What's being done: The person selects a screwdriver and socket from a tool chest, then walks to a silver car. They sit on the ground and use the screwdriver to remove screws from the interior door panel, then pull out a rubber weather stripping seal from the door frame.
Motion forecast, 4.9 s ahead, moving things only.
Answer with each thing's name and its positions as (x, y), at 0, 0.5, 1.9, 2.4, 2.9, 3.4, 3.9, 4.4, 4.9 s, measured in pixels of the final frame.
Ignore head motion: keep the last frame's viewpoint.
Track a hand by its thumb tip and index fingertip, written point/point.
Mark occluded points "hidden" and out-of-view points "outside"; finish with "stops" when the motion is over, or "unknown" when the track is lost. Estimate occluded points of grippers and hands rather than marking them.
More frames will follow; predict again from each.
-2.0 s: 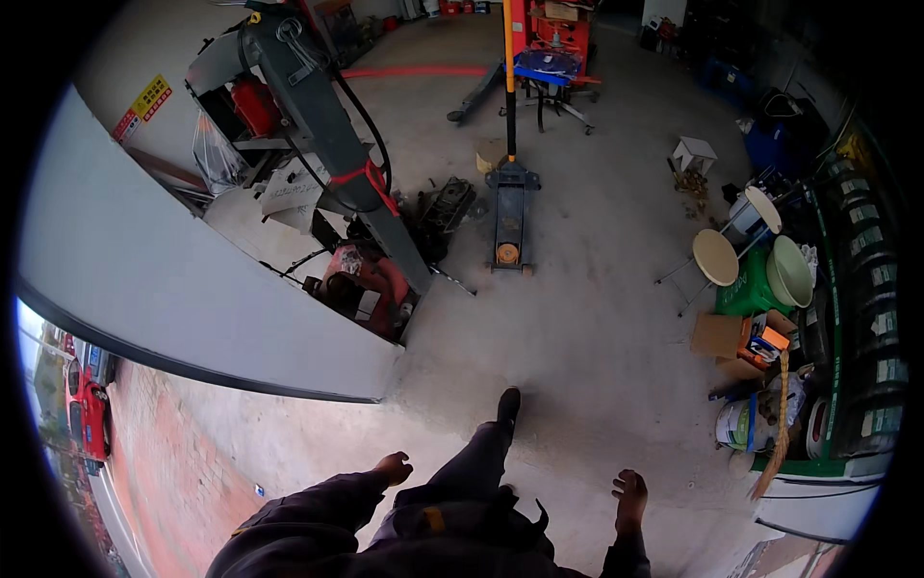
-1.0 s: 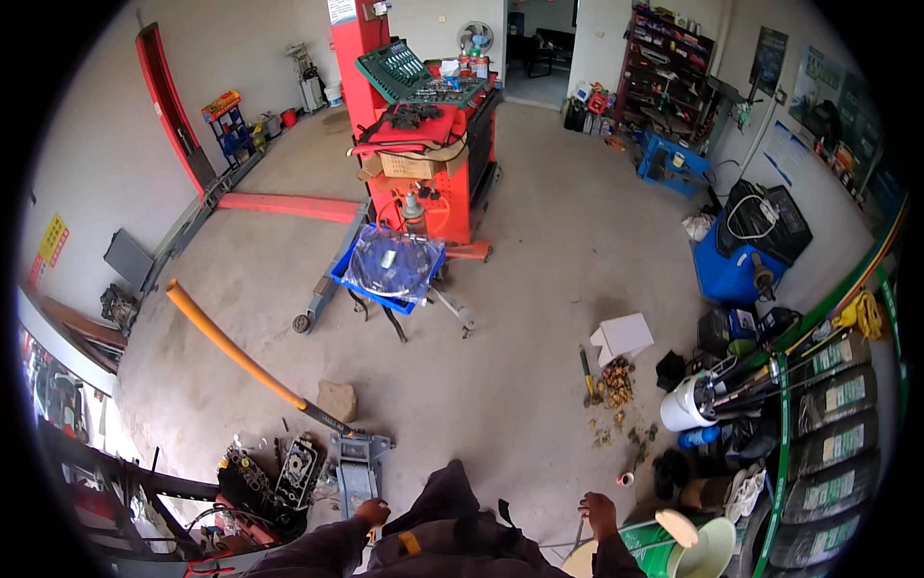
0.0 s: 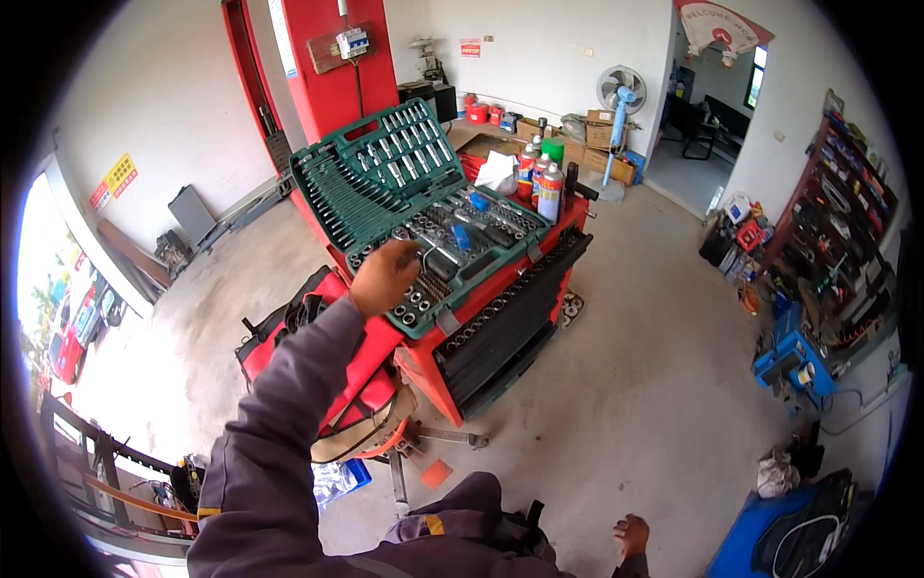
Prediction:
black-handled socket driver: (437, 192) (437, 192) (619, 262) (611, 280) (606, 275) (552, 283) (536, 324) (560, 321) (559, 352)
left hand: (417, 266)/(418, 250) (421, 188)/(418, 193) (489, 185)/(484, 188) (506, 201)/(496, 213) (503, 188)/(502, 197) (532, 209)/(539, 205) (534, 263)/(539, 273) (547, 302)/(521, 287) (564, 318)/(534, 305)
right hand: (630, 518)/(626, 520) (651, 453)/(648, 455) (612, 222)/(607, 226) (608, 233)/(603, 236) (607, 227)/(602, 231) (565, 214)/(547, 199) (534, 203)/(525, 193) (524, 189)/(530, 182) (516, 188)/(515, 190)

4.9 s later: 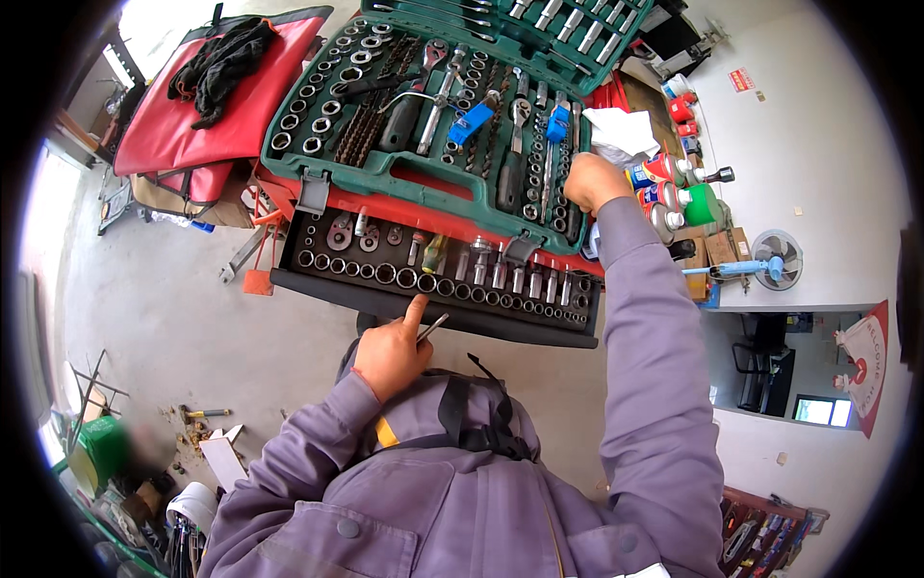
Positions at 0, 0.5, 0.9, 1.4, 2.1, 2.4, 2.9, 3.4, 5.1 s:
black-handled socket driver: (423, 335) (407, 388) (411, 395) (407, 395) (465, 398) (480, 394) (470, 404) (374, 405) (165, 307)
chrome extension bar: hidden hidden hidden (432, 289) (538, 335) (548, 338) (521, 342) (380, 332) (159, 250)
black tool chest drawer: (440, 275) (441, 307) stops
left hand: (423, 343)/(420, 297) (412, 392)/(403, 357) (417, 397)/(404, 374) (412, 395)/(399, 374) (486, 402)/(479, 391) (488, 395)/(480, 390) (487, 404)/(480, 397) (388, 402)/(386, 396) (170, 295)/(181, 300)
right hand: (580, 189)/(578, 189) (573, 176)/(572, 179) (516, 307)/(517, 298) (453, 301)/(449, 291) (532, 334)/(524, 339) (536, 335)/(536, 345) (515, 355)/(507, 352) (562, 182)/(564, 176) (590, 203)/(598, 214)

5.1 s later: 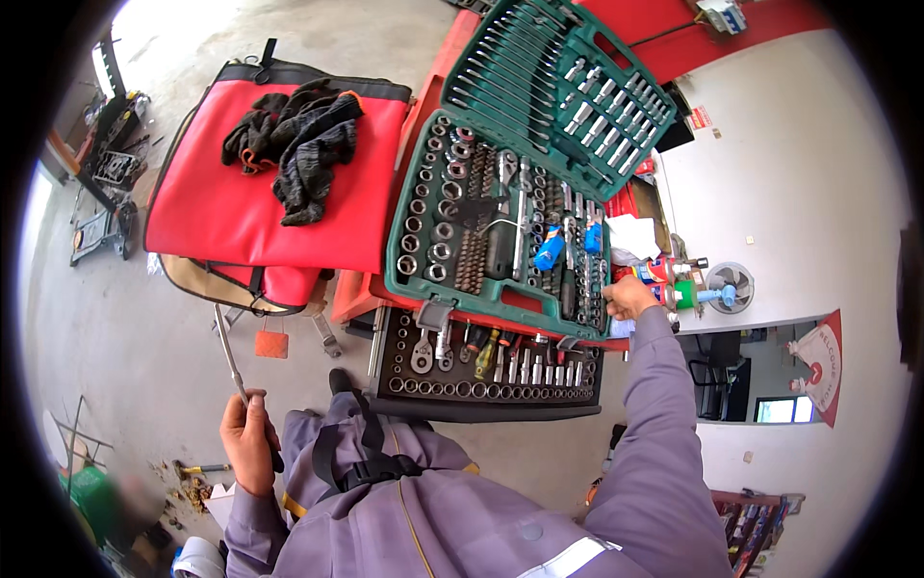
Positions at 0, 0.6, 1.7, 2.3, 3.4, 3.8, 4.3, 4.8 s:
black-handled socket driver: (248, 407) (252, 410) (268, 408) (275, 423) (683, 493) (701, 493) (703, 509) (696, 529)
chrome extension bar: (227, 344) (250, 358) (272, 350) (276, 361) (711, 465) (720, 473) (720, 488) (706, 516)
small chrome socket: hidden hidden hidden hidden (720, 455) (725, 466) (728, 478) (711, 509)
left hand: (256, 395)/(265, 398) (263, 412)/(268, 417) (281, 410)/(284, 412) (290, 421)/(293, 422) (701, 472)/(693, 482) (713, 480)/(706, 487) (715, 505)/(710, 507) (701, 520)/(699, 520)
right hand: (602, 292)/(607, 300) (615, 278)/(613, 261) (611, 285)/(607, 262) (600, 261)/(605, 254) (667, 503)/(680, 502) (689, 501)/(694, 505) (694, 514)/(694, 517) (695, 536)/(694, 534)

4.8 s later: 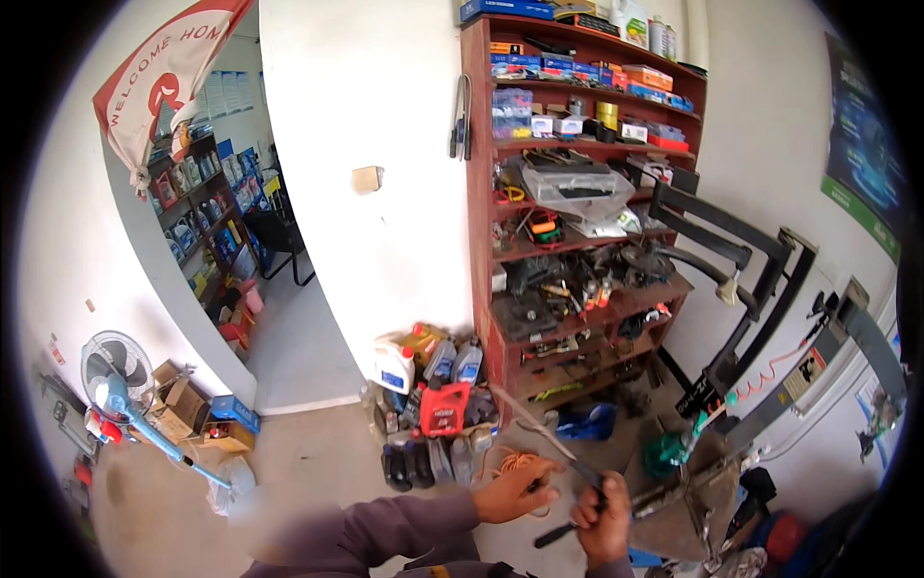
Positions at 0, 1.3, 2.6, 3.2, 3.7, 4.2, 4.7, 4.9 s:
black-handled socket driver: (586, 474) (604, 498) hidden hidden hidden hidden hidden hidden
left hand: (546, 473)/(547, 457) (544, 397)/(553, 396) unknown
right hand: (615, 486)/(607, 483) (604, 510)/(602, 519) unknown

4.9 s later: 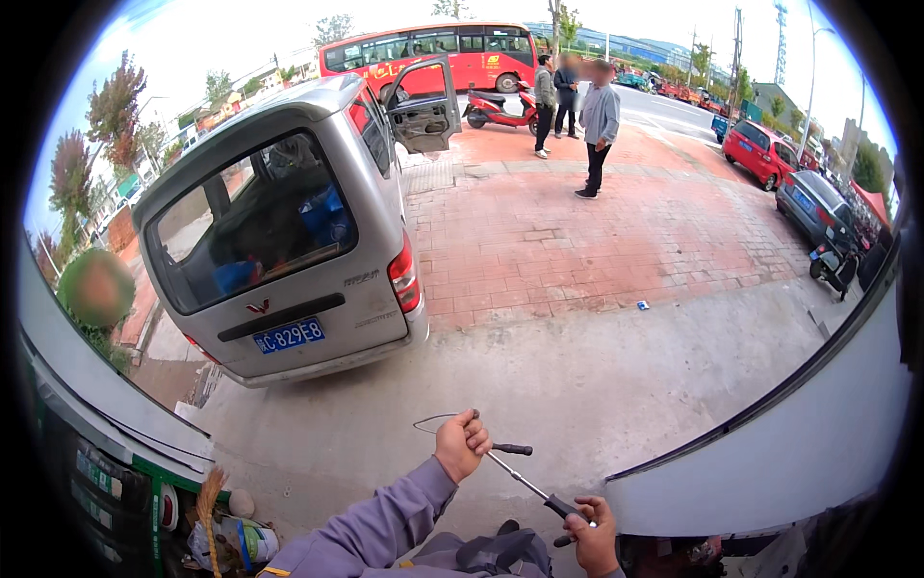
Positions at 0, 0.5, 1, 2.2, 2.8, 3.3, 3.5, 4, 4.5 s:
black-handled socket driver: (560, 507) (547, 251) (512, 172) (464, 134) (429, 141) (426, 142) (424, 139) (419, 140) (413, 139)
chrome extension bar: (504, 465) (517, 240) (491, 171) (458, 139) (423, 141) (424, 137) (422, 133) (419, 134) (412, 135)
small chrome socket: hidden hidden hidden (454, 141) (420, 139) (422, 134) (419, 129) (416, 131) hidden
bent wire hook with black handle: (450, 425) (492, 282) (472, 207) (461, 180) (460, 171) stops
green and black screwdriver: (563, 540) (532, 272) (513, 183) (461, 134) hidden hidden hidden hidden (411, 145)
left hand: (469, 406)/(472, 416) (509, 241)/(507, 242) (478, 177)/(479, 176) (448, 168)/(449, 171) (416, 131)/(418, 132) stops
right hand: (570, 516)/(577, 499) (567, 253)/(563, 254) (518, 170)/(516, 174) (464, 131)/(467, 134) (427, 141)/(429, 142) (425, 141)/(424, 144) (424, 138)/(422, 141) (418, 139)/(418, 142) (414, 137)/(413, 141)

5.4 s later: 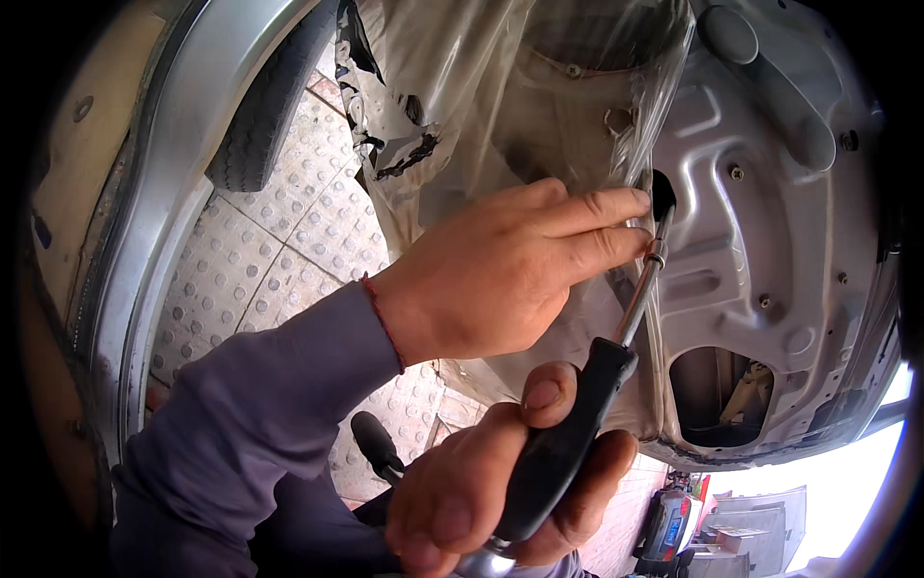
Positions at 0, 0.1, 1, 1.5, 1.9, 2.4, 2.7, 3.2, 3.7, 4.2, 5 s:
black-handled socket driver: (572, 431) (631, 448) (509, 368) (473, 379) (454, 331) (557, 347) (496, 412) (593, 425) (603, 369) (590, 348) hidden
chrome extension bar: (660, 243) (692, 258) (635, 207) (558, 135) (557, 160) (662, 271) (619, 268) (597, 285) (605, 262) (592, 259) hidden
green and black screwdriver: (378, 448) (408, 494) (365, 504) (348, 507) (350, 508) outside (361, 540) (385, 519) (382, 448) (351, 435) hidden
left hand: (569, 261)/(616, 228) (588, 274)/(627, 210) (474, 424)/(508, 326) (437, 476)/(412, 317) (406, 433)/(393, 330) (574, 410)/(635, 367) (530, 463)/(534, 416) (564, 550)/(570, 499) (544, 514)/(552, 422) (524, 469)/(531, 376) (556, 488)/(557, 403)
right hand: (637, 447)/(525, 395) (693, 464)/(627, 422) (622, 254)/(568, 182) (589, 246)/(528, 182) (560, 217)/(500, 187) (624, 253)/(591, 233) (595, 279)/(547, 282) (662, 311)/(614, 337) (675, 288)/(626, 297) (668, 286)/(615, 282) (654, 251)/(597, 250)

